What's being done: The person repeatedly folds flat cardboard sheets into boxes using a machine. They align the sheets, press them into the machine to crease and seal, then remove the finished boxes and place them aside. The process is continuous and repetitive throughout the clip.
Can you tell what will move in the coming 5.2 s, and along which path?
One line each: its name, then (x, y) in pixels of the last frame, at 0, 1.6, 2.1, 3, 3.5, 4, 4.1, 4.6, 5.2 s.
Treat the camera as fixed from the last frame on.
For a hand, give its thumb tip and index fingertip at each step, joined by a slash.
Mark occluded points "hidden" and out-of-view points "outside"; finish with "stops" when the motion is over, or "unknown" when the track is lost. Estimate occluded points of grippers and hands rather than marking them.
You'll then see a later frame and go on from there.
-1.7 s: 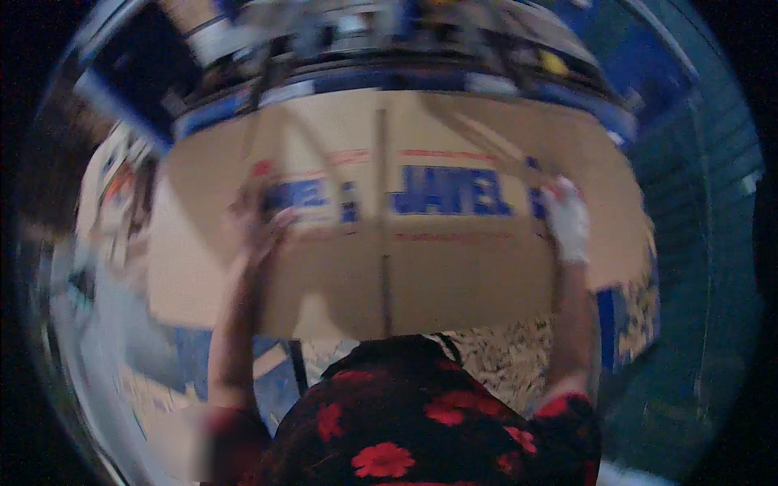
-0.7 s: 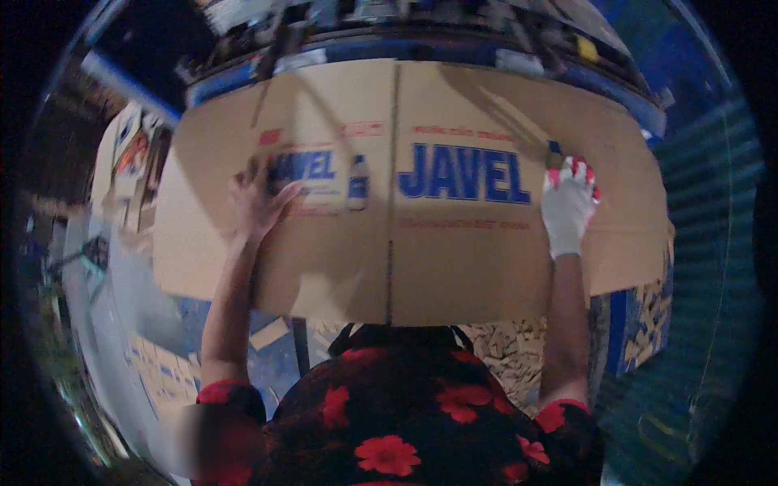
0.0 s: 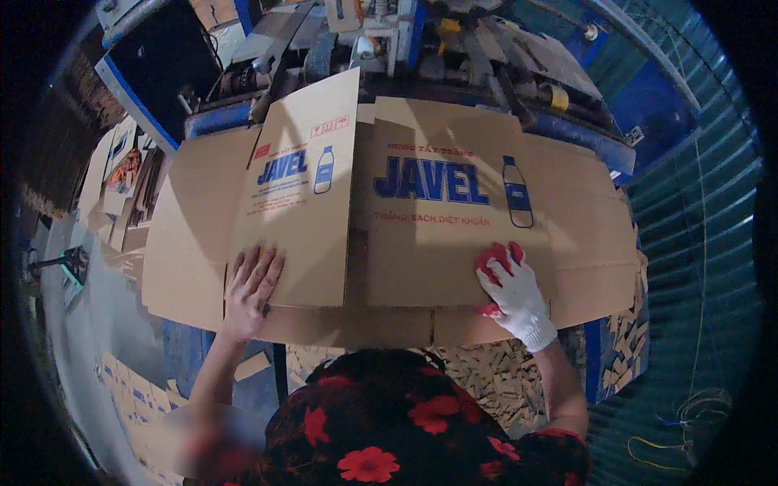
JAVEL cardboard box blank: (389, 326) (416, 249) (381, 245) (372, 189) (376, 94) hidden hidden hidden hidden
JAVEL cardboard box blank: hidden hidden hidden (356, 308) (356, 308) (303, 224) (311, 233) (376, 251) (345, 244)
left hand: (271, 288)/(279, 257) (153, 278)/(148, 278) (225, 320)/(220, 291) (276, 273)/(285, 237) (309, 143)/(327, 116) (159, 273)/(146, 271) (162, 285)/(149, 283) (125, 287)/(116, 277) (238, 320)/(235, 286)
right hand: (481, 314)/(483, 273) (587, 339)/(592, 338) (543, 338)/(550, 322) (519, 278)/(507, 260) (503, 154)/(491, 135) (569, 242)/(580, 220) (569, 267)/(580, 246) (584, 321)/(589, 316) (499, 321)/(493, 313)

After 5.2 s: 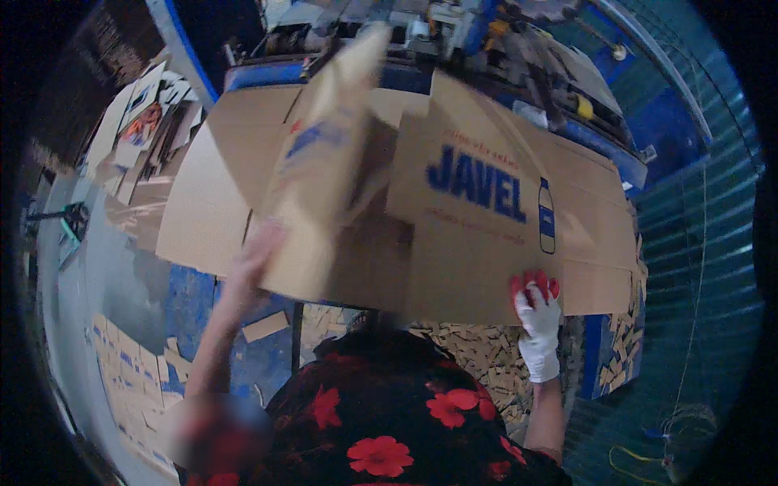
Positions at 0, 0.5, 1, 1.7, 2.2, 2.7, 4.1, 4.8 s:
JAVEL cardboard box blank: (407, 200) (401, 199) (427, 140) (403, 27) hidden hidden hidden hidden
JAVEL cardboard box blank: hidden hidden (405, 268) (405, 268) (417, 207) (477, 216) (436, 112) (398, 20)
left hand: (270, 274)/(272, 237) (308, 285)/(331, 255) (337, 221)/(354, 191) (233, 157)/(219, 142) (176, 235)/(160, 242) (141, 223)/(138, 216) (340, 185)/(357, 156) (320, 109)/(319, 96)
right hand: (524, 298)/(521, 289) (506, 288)/(503, 287) (519, 238)/(512, 221) (561, 181)/(574, 153) (598, 309)/(615, 318) (603, 324)/(622, 315) (535, 209)/(526, 191) (531, 135)/(532, 109)

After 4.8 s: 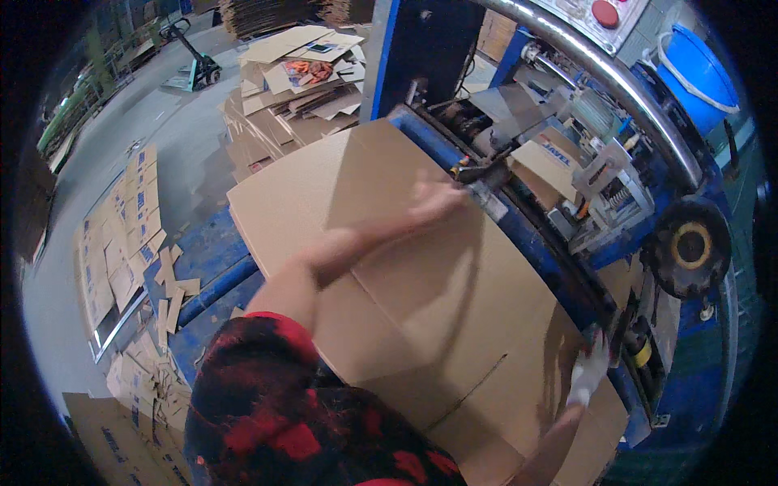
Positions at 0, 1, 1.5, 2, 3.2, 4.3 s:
JAVEL cardboard box blank: (432, 304) (444, 333) (433, 323) (401, 337) (179, 215) hidden
JAVEL cardboard box blank: hidden hidden hidden (253, 225) hidden (390, 298)
left hand: (447, 207)/(454, 195) (224, 159)/(236, 150) (251, 210)/(263, 203) (308, 278)/(337, 267) (110, 300)/(115, 282) (273, 230)/(276, 220)
right hand: (584, 355)/(602, 335) outside outside outside (396, 336)/(393, 279) (427, 408)/(453, 380)

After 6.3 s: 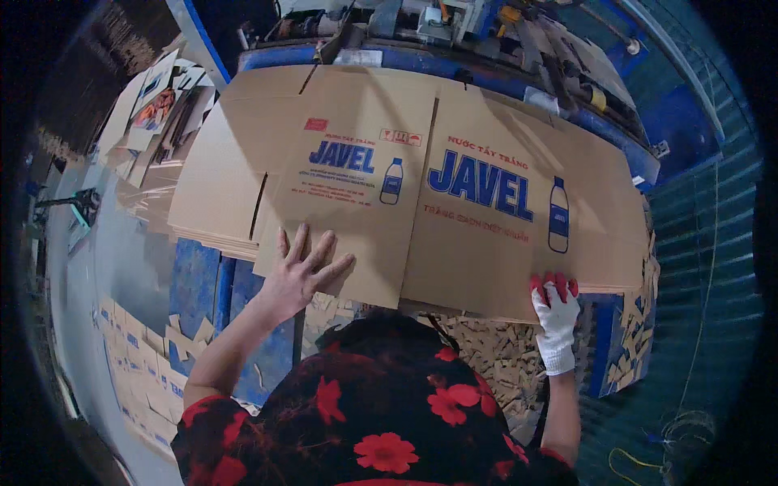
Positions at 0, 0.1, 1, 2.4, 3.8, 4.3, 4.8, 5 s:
JAVEL cardboard box blank: (419, 194) (420, 194) (426, 150) hidden hidden hidden hidden hidden
JAVEL cardboard box blank: hidden hidden (409, 260) (371, 203) (315, 169) (380, 213) (428, 202) (436, 177)
left hand: (314, 280)/(336, 249) (321, 279)/(349, 254) (321, 220)/(336, 185) (186, 232)/(172, 231) (181, 199)/(187, 178) (237, 256)/(238, 239) (316, 278)/(344, 250) (324, 255)/(334, 218)
right hand: (540, 295)/(539, 288) (538, 290)/(541, 286) (543, 254)/(538, 236) (595, 284)/(610, 274) (562, 246)/(573, 233) (596, 312)/(600, 303) (536, 289)/(540, 282) (532, 264)/(535, 262)

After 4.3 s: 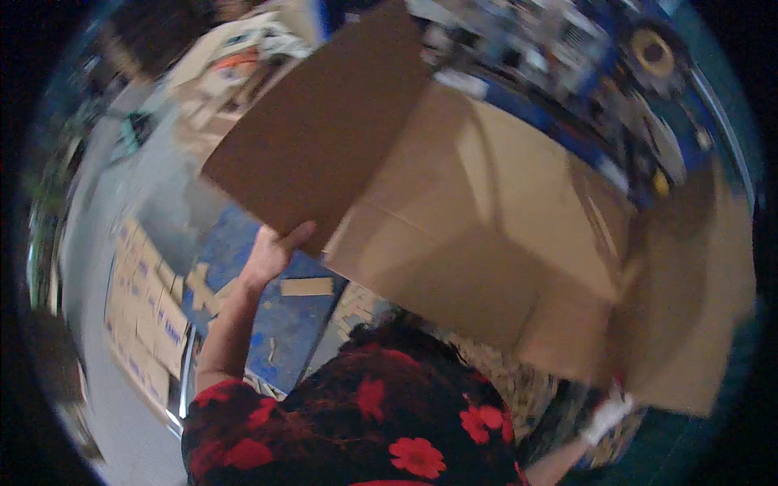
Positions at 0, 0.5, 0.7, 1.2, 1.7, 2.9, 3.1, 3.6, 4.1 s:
JAVEL cardboard box blank: (468, 231) (507, 234) (521, 215) (539, 138) (525, 57) hidden hidden hidden hidden
JAVEL cardboard box blank: hidden (318, 147) (318, 147) (318, 147) (318, 147) (504, 229) (507, 227) (512, 236) (501, 233)
left hand: (308, 226)/(311, 210) (373, 273)/(411, 255) (391, 254)/(413, 222) (432, 161)/(451, 136) (371, 125)/(367, 99) (380, 259)/(406, 228) (387, 263)/(423, 245) (368, 247)/(399, 217) (397, 148)/(382, 129)
right hand: (607, 379)/(613, 373) (564, 343)/(569, 338) (568, 319)/(571, 317) (589, 241)/(591, 237) (629, 240)/(642, 217) (565, 353)/(569, 346) (574, 350)/(576, 346) (569, 371)/(577, 344) (616, 286)/(620, 289)

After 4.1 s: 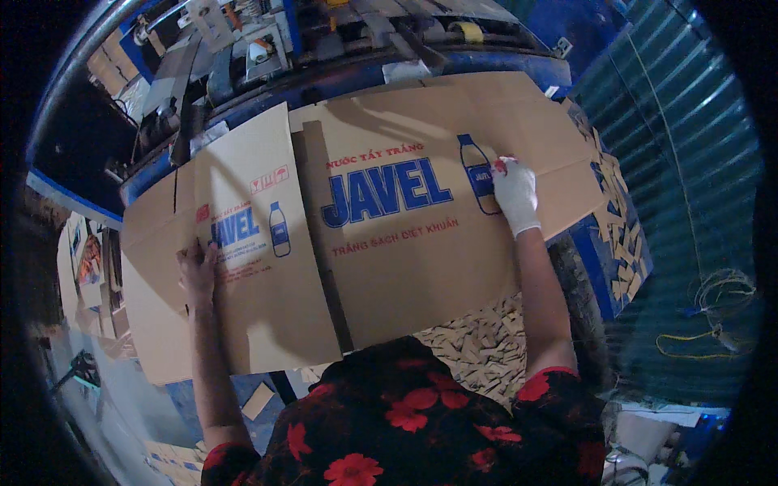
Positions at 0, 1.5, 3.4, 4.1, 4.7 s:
JAVEL cardboard box blank: (340, 231) (318, 229) hidden hidden hidden
JAVEL cardboard box blank: (152, 286) (152, 286) (348, 239) (320, 240) (325, 248)
left hand: (212, 245)/(194, 238) (280, 366)/(255, 321) (157, 376)/(146, 379) (261, 353)/(258, 321) (252, 303)/(225, 271)
right hand: (495, 167)/(504, 163) (473, 306)/(463, 258) (577, 250)/(579, 248) (506, 279)/(494, 271) (523, 217)/(520, 192)

